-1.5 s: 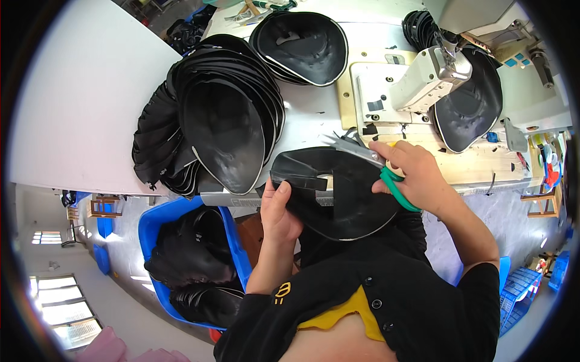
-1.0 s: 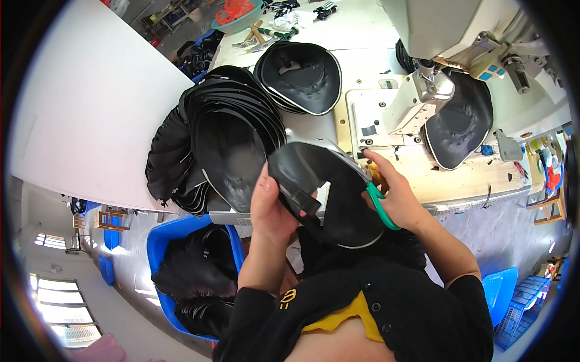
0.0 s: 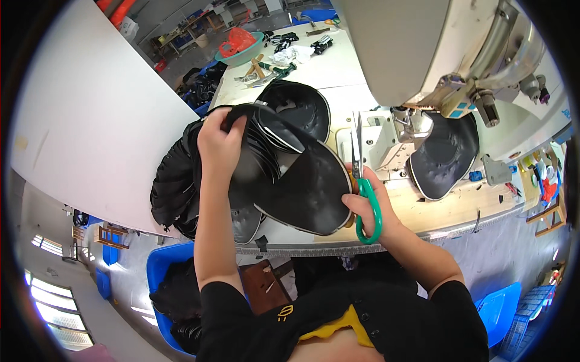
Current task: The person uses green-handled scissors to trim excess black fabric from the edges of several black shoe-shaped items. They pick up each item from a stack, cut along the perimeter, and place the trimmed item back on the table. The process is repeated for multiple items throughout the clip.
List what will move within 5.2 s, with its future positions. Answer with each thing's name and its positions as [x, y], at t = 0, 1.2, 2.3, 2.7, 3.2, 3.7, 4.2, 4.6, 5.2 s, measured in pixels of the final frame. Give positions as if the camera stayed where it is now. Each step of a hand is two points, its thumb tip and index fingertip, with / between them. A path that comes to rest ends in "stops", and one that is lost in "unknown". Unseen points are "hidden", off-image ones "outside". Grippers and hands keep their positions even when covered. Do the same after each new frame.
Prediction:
scissors with green and yellow handles: [360, 177] [337, 200] [310, 218] [315, 186] [309, 200] [319, 193] [343, 210] [347, 210] [387, 200]
black leather shoe upper: [295, 172] [296, 121] stops
black leather shoe upper: [246, 204] [233, 201] [311, 251] [303, 242] [284, 238] [292, 235] [293, 230] stops
left hand: [242, 119]/[235, 116] [218, 158]/[214, 150] [296, 193]/[301, 186] [272, 192]/[272, 191] [300, 217]/[294, 205] [295, 215]/[283, 214] [293, 216]/[279, 218] [294, 218]/[280, 217] [285, 190]/[277, 177]
right hand: [345, 196]/[343, 168] [324, 217]/[324, 191] [316, 222]/[295, 204] [312, 205]/[302, 175] [308, 218]/[301, 186] [312, 213]/[307, 178] [345, 227]/[337, 196] [354, 217]/[343, 194] [371, 212]/[381, 183]

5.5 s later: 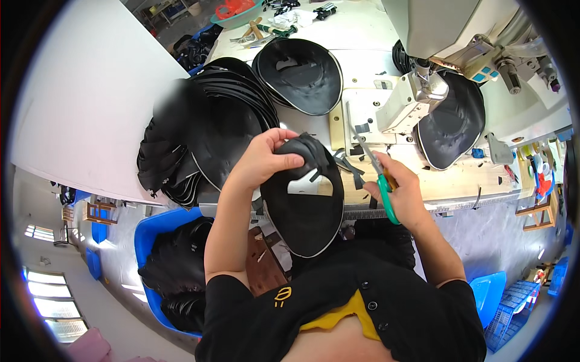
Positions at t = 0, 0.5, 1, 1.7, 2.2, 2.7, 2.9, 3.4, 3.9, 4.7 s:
scissors with green and yellow handles: [378, 172] [372, 206] [372, 213] [373, 213] [372, 209] [367, 202] [364, 201] [361, 217] [361, 212] [366, 207]
black leather shoe upper: [304, 195] [312, 212] [325, 218] [333, 217] [340, 215] [326, 211] [327, 212] [321, 215] [321, 215] [334, 213]
left hand: [301, 157]/[295, 138] [291, 202]/[288, 185] [310, 221]/[306, 203] [325, 224]/[325, 211] [334, 225]/[333, 216] [308, 210]/[305, 201] [312, 211]/[307, 202] [288, 206]/[284, 199] [295, 208]/[290, 202] [320, 222]/[313, 217]
right hand: [365, 189]/[374, 155] [375, 222]/[371, 188] [379, 224]/[372, 195] [384, 220]/[371, 192] [385, 216]/[370, 190] [376, 212]/[365, 184] [377, 209]/[364, 181] [360, 249]/[356, 205] [364, 237]/[359, 199] [369, 231]/[366, 191]

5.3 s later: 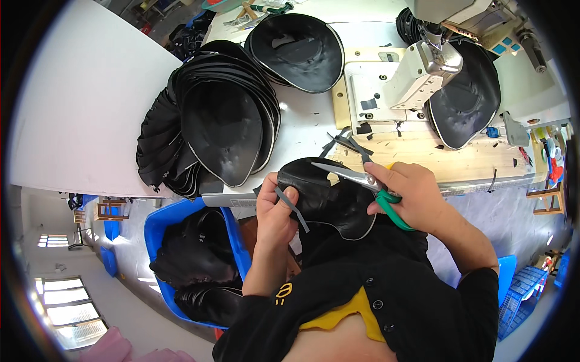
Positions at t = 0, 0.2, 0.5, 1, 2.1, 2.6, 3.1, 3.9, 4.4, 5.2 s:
scissors with green and yellow handles: [373, 184] [363, 188] [377, 161] [391, 136] [399, 141] [401, 138] [401, 137] [362, 131] [326, 154] [288, 157]
black leather shoe upper: [327, 197] [329, 198] [324, 183] [339, 162] [299, 51] stops
black leather shoe upper: [222, 132] [222, 132] [222, 132] [222, 132] [222, 132] [222, 132] [225, 133] [328, 200] [312, 198] [307, 197]
left hand: [293, 189]/[290, 182] [297, 190]/[294, 184] [272, 169]/[278, 152] [292, 130]/[277, 106] [274, 71]/[265, 59] [209, 101]/[196, 88] [199, 92]/[194, 91] [299, 152]/[307, 128] [294, 139]/[303, 119] [280, 130]/[283, 118]
right hand: [373, 210]/[369, 171] [368, 212]/[363, 172] [367, 179]/[368, 138] [383, 153]/[372, 133] [403, 150]/[382, 131] [401, 151]/[383, 131] [400, 148]/[383, 128] [348, 151]/[342, 109] [324, 172]/[304, 137] [304, 162]/[270, 144]

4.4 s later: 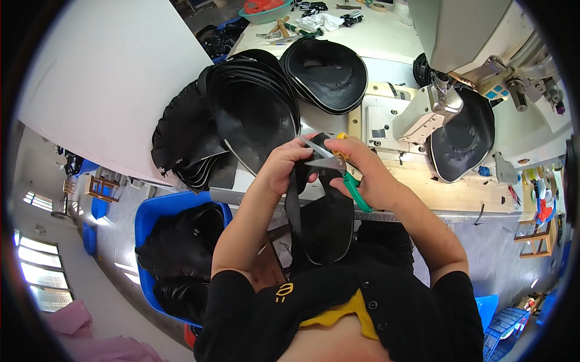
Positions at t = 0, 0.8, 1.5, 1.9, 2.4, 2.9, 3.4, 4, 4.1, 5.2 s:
scissors with green and yellow handles: [341, 166] [306, 164] [338, 144] [318, 172] [355, 133] [332, 171] [366, 144] [371, 172] [369, 173] [369, 161]
black leather shoe upper: [321, 203] [313, 203] [300, 193] [303, 199] [320, 182] [326, 194] [325, 190] [322, 184] stops
left hand: [312, 151]/[322, 135] [299, 142]/[302, 132] [315, 173]/[316, 167] [316, 180]/[319, 174] [339, 198]/[342, 195] [328, 180]/[331, 180] [319, 176]/[327, 173] [317, 176]/[326, 171] [313, 175]/[322, 169] [343, 186]/[343, 180]
right hand: [335, 182]/[326, 147] [317, 172]/[294, 149] [328, 165]/[323, 139] [325, 184]/[312, 155] [349, 142]/[347, 114] [331, 182]/[326, 151] [352, 173]/[350, 134] [371, 190]/[366, 154] [371, 188]/[366, 152] [351, 179]/[358, 142]

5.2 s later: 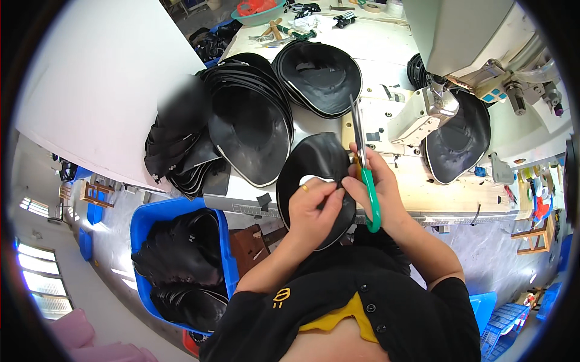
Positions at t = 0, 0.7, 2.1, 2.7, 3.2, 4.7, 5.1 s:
scissors with green and yellow handles: [363, 166] [328, 167] [369, 203] [367, 205] [366, 202] [375, 193] [366, 203]
black leather shoe upper: [316, 188] [315, 216] [321, 207] [329, 210] [336, 210] [332, 208] [328, 209]
left hand: [337, 192]/[337, 186] [304, 223]/[310, 204] [304, 205]/[302, 192] [317, 214]/[316, 204] [325, 213]/[323, 208] [299, 200]/[296, 185] [295, 199]/[300, 189]
right hand: [345, 184]/[352, 147] [316, 190]/[310, 157] [376, 214]/[370, 185] [377, 214]/[366, 186] [372, 215]/[361, 186] [370, 211]/[372, 178] [366, 223]/[364, 190]

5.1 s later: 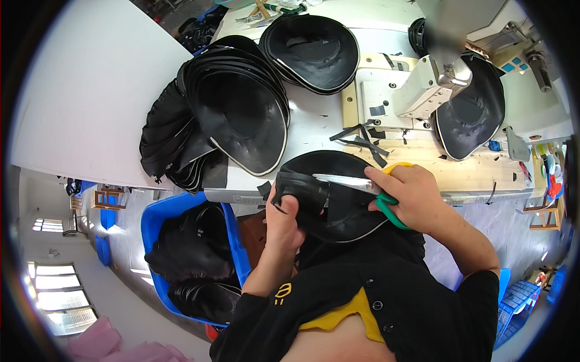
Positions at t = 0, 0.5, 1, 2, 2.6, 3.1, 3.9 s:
scissors with green and yellow handles: [373, 186] [362, 195] [361, 193] [364, 190] [362, 185] [372, 165] [373, 96]
black leather shoe upper: [332, 196] [326, 196] [332, 196] [329, 196] [332, 196] [320, 180] [309, 78]
left hand: [295, 189]/[299, 177] [303, 193]/[298, 181] [318, 202]/[309, 184] [304, 192]/[296, 174] [305, 191]/[299, 173] [246, 175]/[269, 132] [260, 37]/[253, 30]
right hand: [375, 208]/[370, 172] [363, 227]/[358, 181] [366, 214]/[358, 179] [368, 217]/[363, 175] [370, 209]/[363, 169] [368, 190]/[363, 150] [353, 109]/[352, 78]

